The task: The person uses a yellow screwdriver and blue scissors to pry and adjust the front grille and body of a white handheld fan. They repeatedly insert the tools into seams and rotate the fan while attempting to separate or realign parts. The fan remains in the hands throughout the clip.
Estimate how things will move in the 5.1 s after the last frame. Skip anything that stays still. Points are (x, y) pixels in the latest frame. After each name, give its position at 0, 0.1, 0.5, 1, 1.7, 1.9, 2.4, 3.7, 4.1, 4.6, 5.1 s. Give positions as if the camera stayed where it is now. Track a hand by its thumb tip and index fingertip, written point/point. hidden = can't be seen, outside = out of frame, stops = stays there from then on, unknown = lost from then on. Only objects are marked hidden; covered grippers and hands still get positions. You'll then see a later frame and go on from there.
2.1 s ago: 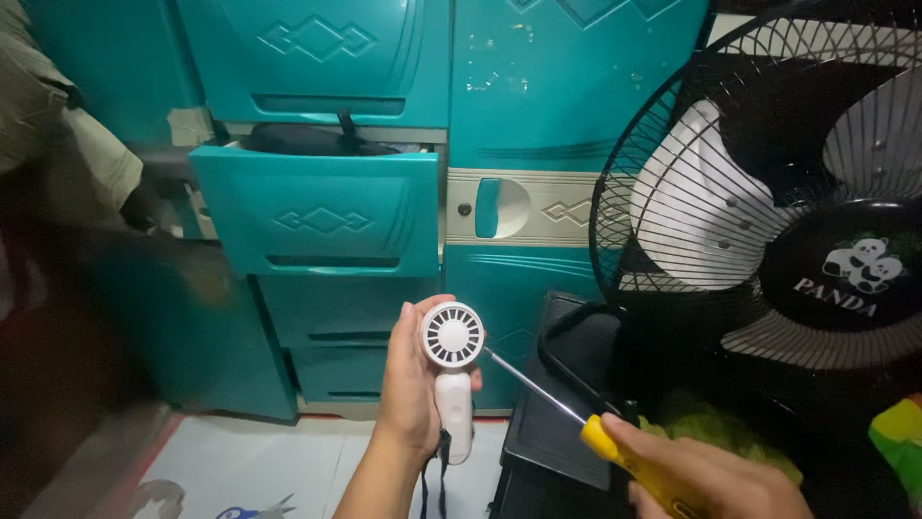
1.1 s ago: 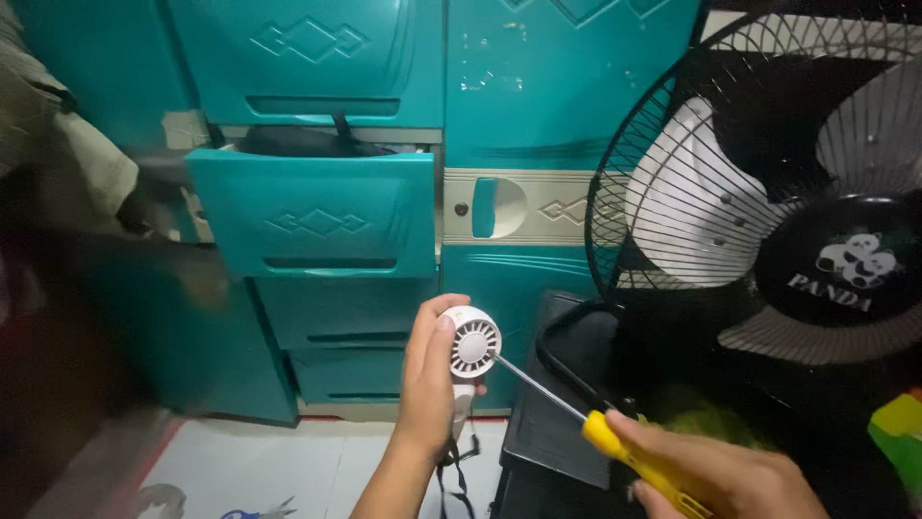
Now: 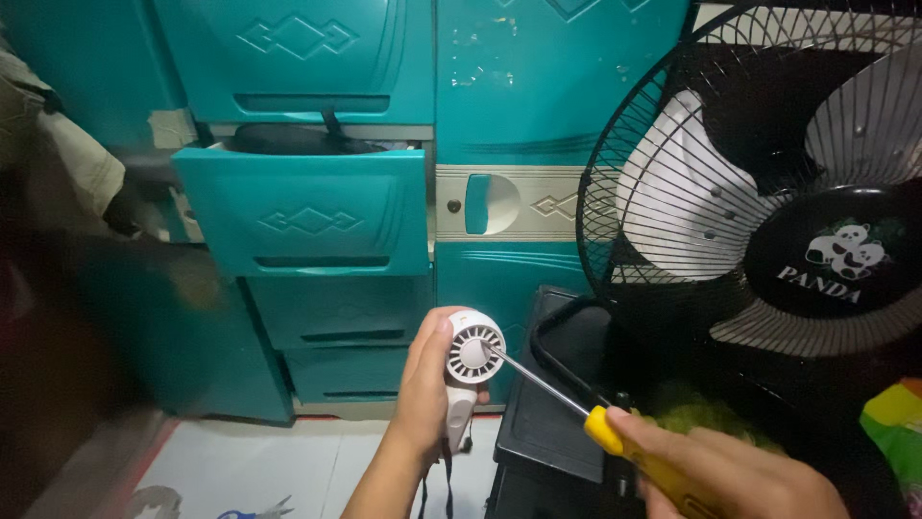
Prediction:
white handheld fan: (467, 372) (469, 372) (465, 372) (470, 374) (523, 367) (558, 385) (564, 394) (544, 372) (456, 342) stops
yellow screwdriver: (606, 428) (596, 432) (629, 449) (637, 445) (677, 367) (618, 340) (616, 317) (631, 305) (631, 392) (613, 409) (656, 408)
left hand: (443, 319)/(476, 320) (447, 321)/(477, 320) (409, 323)/(476, 319) (446, 324)/(477, 321) (549, 396)/(514, 322) (582, 399)/(547, 335) (558, 346)/(549, 342) (554, 412)/(523, 307) (470, 374)/(431, 291) (467, 376)/(433, 283) (464, 382)/(439, 294)
right hand: (651, 492)/(621, 413) (648, 507)/(619, 433) (663, 418)/(708, 481) (682, 499)/(647, 425) (657, 392)/(642, 378) (578, 373)/(582, 362) (583, 338)/(586, 341) (576, 356)/(597, 341) (644, 435)/(653, 404) (653, 462)/(663, 417) (687, 459)/(692, 433)

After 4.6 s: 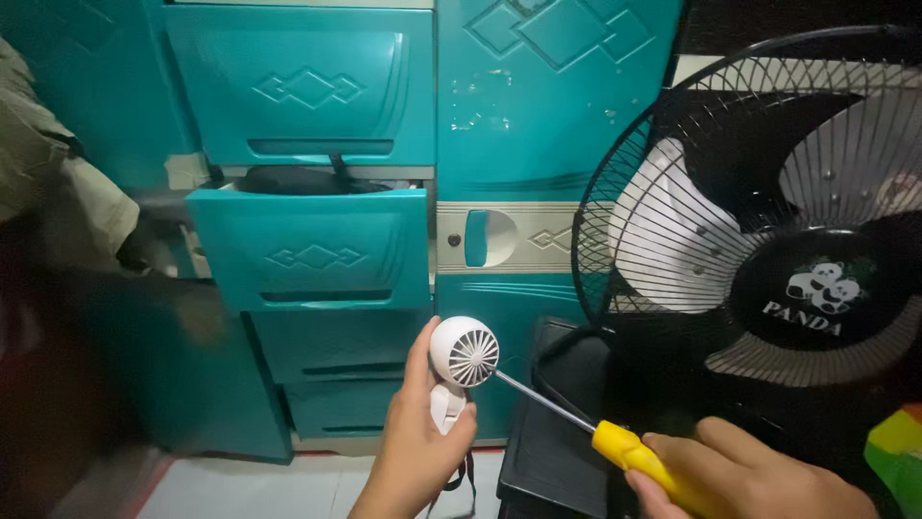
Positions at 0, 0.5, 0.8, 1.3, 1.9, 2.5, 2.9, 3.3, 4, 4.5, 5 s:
white handheld fan: (457, 378) (453, 381) (462, 385) (455, 378) (463, 384) (463, 386) (454, 388) (486, 381) (510, 409) (480, 404) (484, 409)
yellow screwdriver: (612, 441) (654, 439) (616, 444) (602, 443) (590, 444) (578, 447) (558, 449) (577, 458) (594, 452) (649, 452) (624, 459)
left hand: (468, 409)/(434, 318) (465, 416)/(440, 328) (476, 416)/(448, 327) (465, 412)/(439, 336) (465, 424)/(442, 348) (459, 432)/(440, 356) (453, 425)/(432, 352) (465, 414)/(454, 351) (518, 439)/(503, 376) (500, 426)/(486, 369) (500, 433)/(492, 372)
right hand: (654, 495)/(662, 448) (687, 492)/(690, 464) (651, 495)/(665, 455) (651, 501)/(653, 455) (633, 512)/(618, 451) (617, 502)/(610, 445) (595, 491)/(592, 445) (603, 500)/(606, 449) (625, 506)/(625, 460) outside/(708, 455) outside/(678, 465)

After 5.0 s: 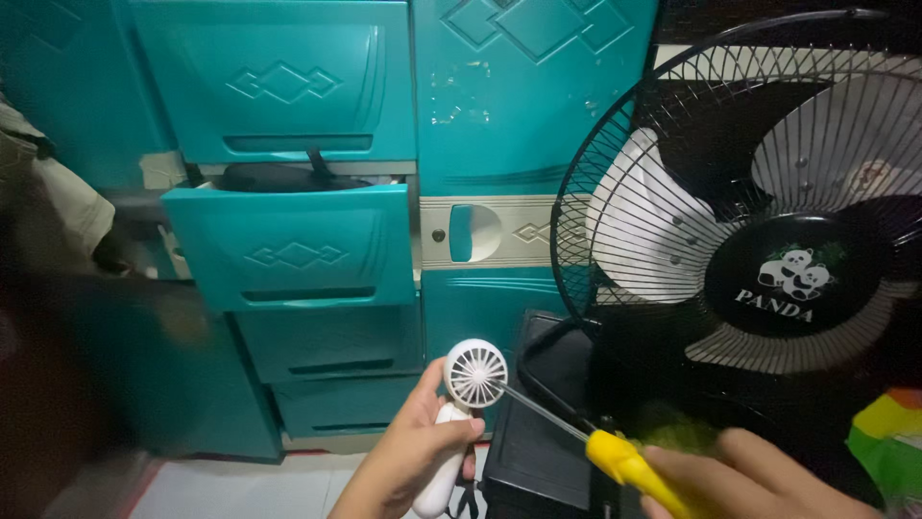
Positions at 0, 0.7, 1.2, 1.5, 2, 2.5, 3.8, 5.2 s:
white handheld fan: (464, 404) (445, 407) (463, 392) (484, 382) (490, 365) (456, 365) (413, 394) (439, 347)
yellow screwdriver: (606, 450) (561, 415) (618, 358) (563, 375) (593, 362) (569, 360) (545, 461) (600, 399)
left hand: (479, 427)/(473, 366) (470, 420)/(469, 382) (448, 390)/(466, 383) (463, 388)/(487, 364) (488, 392)/(509, 384) (460, 389)/(477, 368) (396, 383)/(417, 378) (415, 361)/(457, 343)
right hand: (667, 512)/(659, 454) (588, 444)/(588, 401) (584, 427)/(595, 397) (511, 469)/(537, 416) (502, 429)/(565, 384) (510, 433)/(538, 393) (576, 494)/(575, 467) (622, 445)/(632, 433)

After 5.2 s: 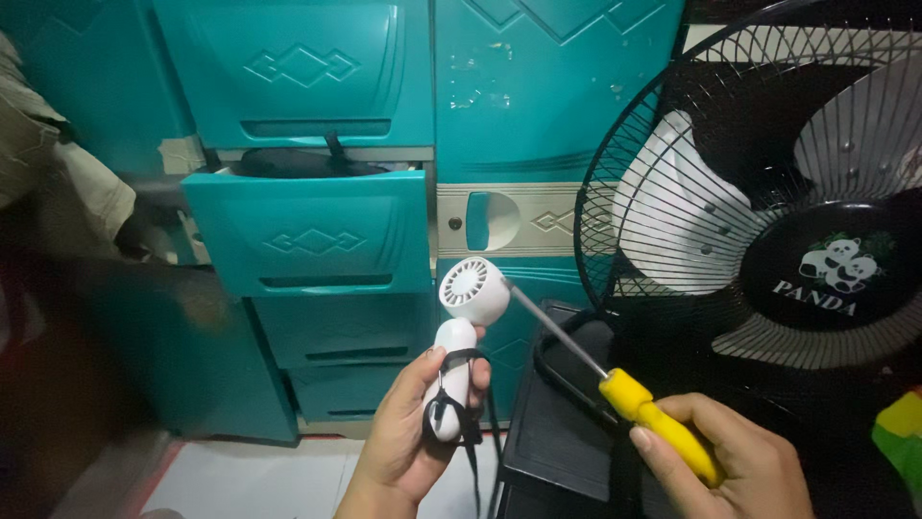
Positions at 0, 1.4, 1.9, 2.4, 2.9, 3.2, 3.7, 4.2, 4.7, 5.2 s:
white handheld fan: (461, 334) (471, 331) (490, 341) (436, 358) (458, 354) (445, 365) (437, 366) (441, 365) (473, 354) (482, 344)
yellow screwdriver: (622, 391) (600, 377) (680, 385) (626, 372) (550, 373) (597, 356) (592, 366) (595, 365) (549, 385) (575, 373)
left hand: (437, 348)/(478, 331) (474, 365)/(484, 354) (494, 385)/(495, 367) (423, 361)/(453, 357) (431, 354)/(475, 350) (430, 358)/(460, 358) (424, 358)/(448, 361) (429, 357)/(449, 363) (490, 382)/(489, 355) (459, 346)/(500, 350)
right hand: (645, 437)/(655, 426) (566, 433)/(585, 408) (637, 405)/(643, 389) (607, 417)/(614, 399) (495, 442)/(520, 379) (537, 420)/(557, 391) (535, 438)/(559, 398) (545, 443)/(565, 399) (547, 420)/(565, 400) (566, 398)/(575, 395)

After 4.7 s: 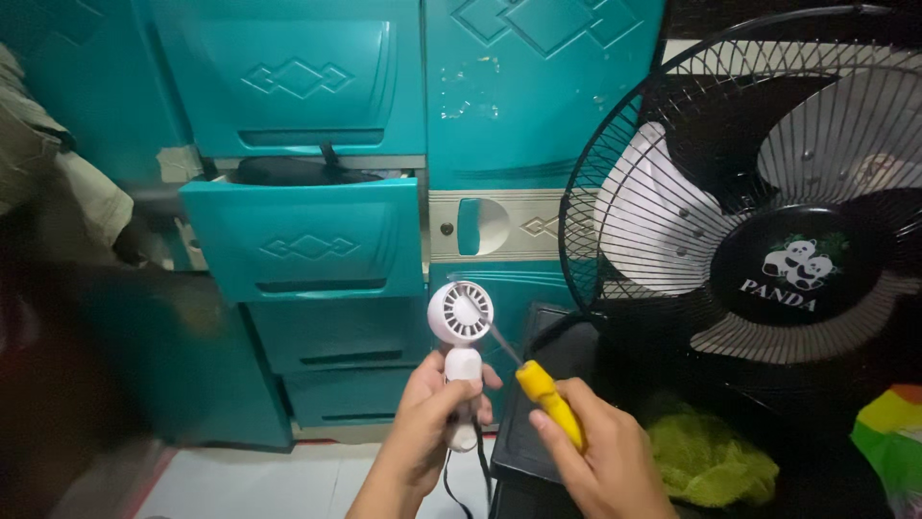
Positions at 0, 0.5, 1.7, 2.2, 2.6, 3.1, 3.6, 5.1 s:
white handheld fan: (462, 352) (471, 342) (484, 360) (487, 361) (478, 364) (484, 357) (486, 358) (491, 365)
yellow screwdriver: (534, 381) (559, 368) (546, 376) (638, 334) (536, 375) (562, 358) (525, 380) (610, 342)
left hand: (478, 378)/(478, 352) (449, 344)/(488, 348) (433, 344)/(497, 385) (500, 393)/(475, 366) (489, 389)/(470, 379) (494, 386)/(476, 363) (495, 388)/(477, 371) (495, 392)/(480, 374)
right hand: (533, 414)/(551, 395) (550, 392)/(560, 389) (553, 434)/(563, 399) (614, 393)/(628, 359) (548, 429)/(560, 389) (561, 404)/(579, 371) (538, 430)/(555, 408) (594, 399)/(604, 388)

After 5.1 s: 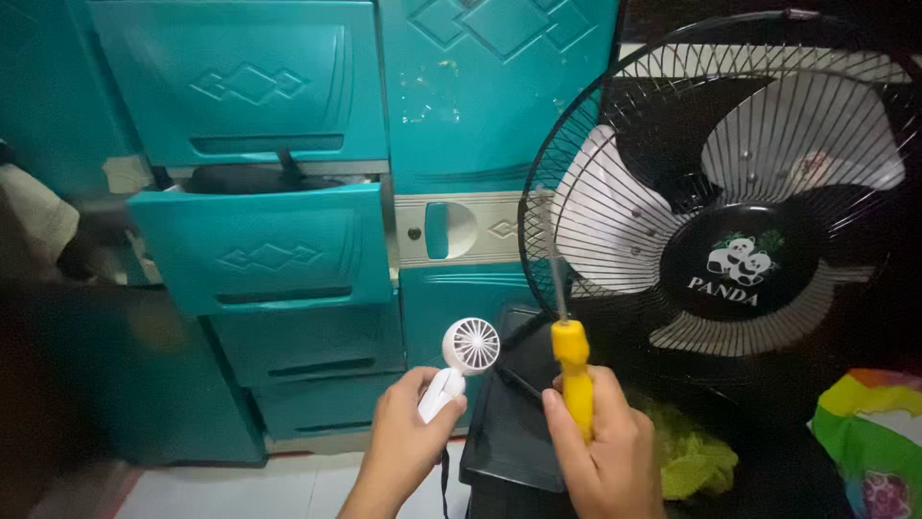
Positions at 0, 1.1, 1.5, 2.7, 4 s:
yellow screwdriver: (569, 343) (622, 369) (569, 346) (508, 379) (520, 371)
left hand: (461, 398)/(447, 380) (466, 408)/(448, 377) (454, 404)/(419, 370) (463, 398)/(435, 377) (464, 403)/(457, 390)
right hand: (554, 400)/(565, 388) (540, 394)/(561, 389) (560, 405)/(569, 400) (521, 429)/(540, 411) (522, 423)/(547, 384)

